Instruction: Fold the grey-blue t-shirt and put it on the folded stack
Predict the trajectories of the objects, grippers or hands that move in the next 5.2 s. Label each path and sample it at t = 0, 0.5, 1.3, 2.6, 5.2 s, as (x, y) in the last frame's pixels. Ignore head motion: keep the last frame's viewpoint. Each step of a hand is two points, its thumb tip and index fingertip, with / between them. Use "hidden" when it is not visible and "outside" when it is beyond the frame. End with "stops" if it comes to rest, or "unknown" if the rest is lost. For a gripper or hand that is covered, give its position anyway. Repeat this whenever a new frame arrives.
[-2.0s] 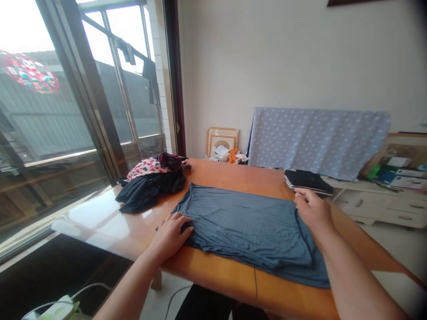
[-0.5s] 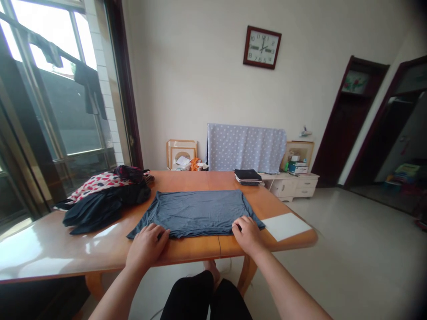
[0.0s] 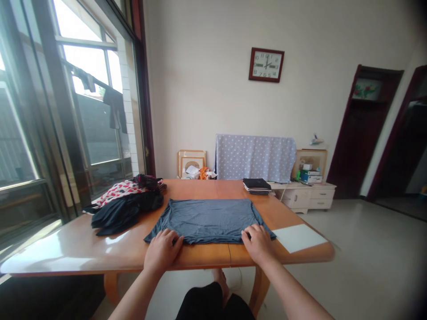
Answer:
left hand: (183, 237)/(178, 244) (182, 241)/(177, 245) (180, 241)/(177, 246) (181, 238)/(177, 244) (167, 223)/(159, 228)
right hand: (245, 232)/(248, 238) (246, 235)/(249, 241) (245, 236)/(248, 241) (247, 233)/(248, 238) (223, 208)/(223, 212)

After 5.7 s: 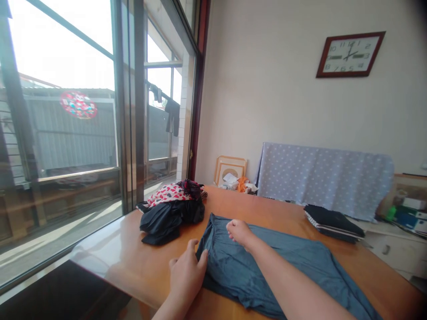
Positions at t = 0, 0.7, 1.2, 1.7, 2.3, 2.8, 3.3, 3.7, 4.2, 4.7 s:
grey-blue t-shirt: (274, 265) (270, 256) (283, 262) (277, 276) (283, 258) (286, 262) (288, 281) (292, 280) (299, 274) (296, 273)
left hand: (205, 251)/(199, 244) (204, 262)/(203, 246) (207, 259)/(208, 243) (245, 253)/(248, 233) (294, 282)/(306, 267) (319, 307)/(315, 280) (284, 256)/(284, 260) (289, 289)/(287, 277) (289, 290)/(286, 276) (280, 283)/(282, 274)
right hand: (228, 229)/(228, 231) (206, 222)/(210, 223) (212, 222)/(213, 222) (244, 215)/(245, 215) (275, 227)/(276, 227) (280, 231)/(281, 231) (278, 233)/(281, 233) (289, 240)/(290, 238) (299, 287)/(314, 296) (303, 286)/(304, 281)

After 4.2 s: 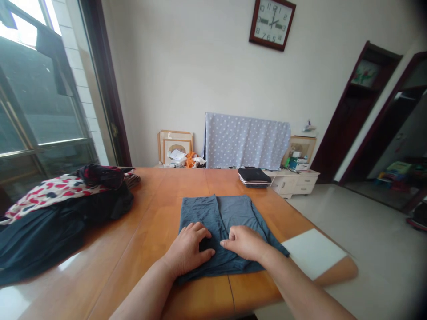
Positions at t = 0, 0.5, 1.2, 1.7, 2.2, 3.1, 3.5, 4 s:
left hand: (212, 253)/(212, 241) (206, 250)/(208, 241) (214, 252)/(209, 232) (217, 263)/(208, 229) (217, 264)/(208, 228) (216, 265)/(211, 230) (207, 236)/(203, 225) (202, 231)/(199, 228)
right hand: (223, 244)/(233, 245) (224, 244)/(225, 239) (222, 209)/(224, 213) (213, 198)/(215, 199) (217, 195)/(216, 193) (195, 196)/(191, 195) (219, 191)/(218, 192) (246, 193)/(245, 195)

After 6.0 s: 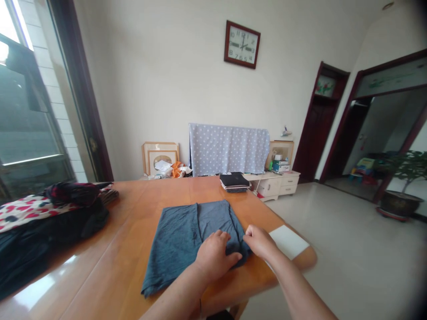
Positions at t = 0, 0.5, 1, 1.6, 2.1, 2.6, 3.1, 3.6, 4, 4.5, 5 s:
grey-blue t-shirt: (195, 238) (193, 238) (190, 240) (182, 237) (183, 246) (178, 248) (178, 246) (177, 246) (177, 246) (176, 246) (176, 237)
left hand: (239, 257)/(231, 243) (228, 243)/(231, 239) (224, 245)/(226, 226) (183, 253)/(197, 235) (162, 277)/(171, 263) (155, 263)/(157, 268) (151, 268)/(155, 258) (149, 262)/(154, 260) (157, 254)/(160, 253) (161, 218)/(159, 222) (165, 214)/(165, 213)
right hand: (246, 238)/(249, 240) (236, 212)/(239, 216) (221, 205)/(224, 202) (191, 194)/(194, 193) (163, 211)/(166, 212) (184, 206)/(185, 209) (198, 248)/(201, 251) (201, 259)/(203, 262) (199, 261)/(203, 262) (183, 233)/(185, 234) (184, 235)/(184, 236)

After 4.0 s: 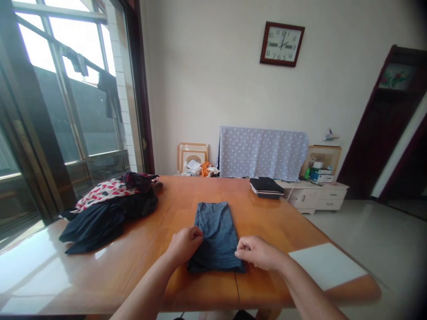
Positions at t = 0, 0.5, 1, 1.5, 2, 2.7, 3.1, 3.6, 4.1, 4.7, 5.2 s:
grey-blue t-shirt: (217, 236) (213, 237) (212, 229) (212, 228) (213, 230) (213, 230) (213, 233) (215, 238) stops
left hand: (199, 239)/(201, 239) (199, 209)/(197, 212) (201, 206)/(201, 206) (202, 202)/(202, 200) (207, 206)/(208, 206) (200, 210)/(205, 208) (200, 210)/(204, 209) (200, 211)/(204, 210) (202, 211)/(206, 209) (203, 210)/(205, 210) (212, 217)/(209, 212)
right hand: (238, 254)/(240, 256) (220, 225)/(221, 227) (220, 228)/(220, 229) (219, 228)/(219, 228) (220, 227)/(220, 228) (205, 242)/(202, 238) (202, 251)/(200, 252) (199, 261)/(194, 256) (222, 214)/(221, 223) (221, 228)/(223, 234) (225, 218)/(225, 224)

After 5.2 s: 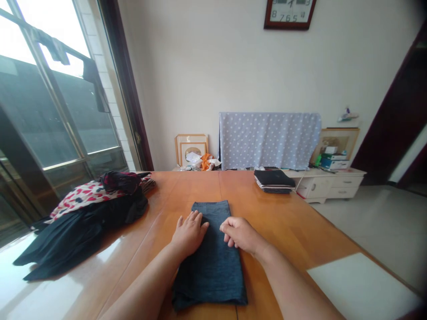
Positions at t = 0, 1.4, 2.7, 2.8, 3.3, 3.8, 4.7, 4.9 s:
left hand: (207, 224)/(204, 216) (196, 226)/(198, 220) (192, 239)/(198, 234) (192, 240)/(197, 234) (191, 228)/(197, 221) (191, 231)/(196, 223) (192, 232)/(195, 223) (193, 229)/(193, 218)
right hand: (222, 228)/(223, 235) (231, 223)/(231, 231) (231, 266)/(231, 268) (231, 269)/(231, 270) (224, 223)/(224, 225) (213, 209)/(210, 200) (212, 213)/(211, 210) (210, 216)/(207, 215)

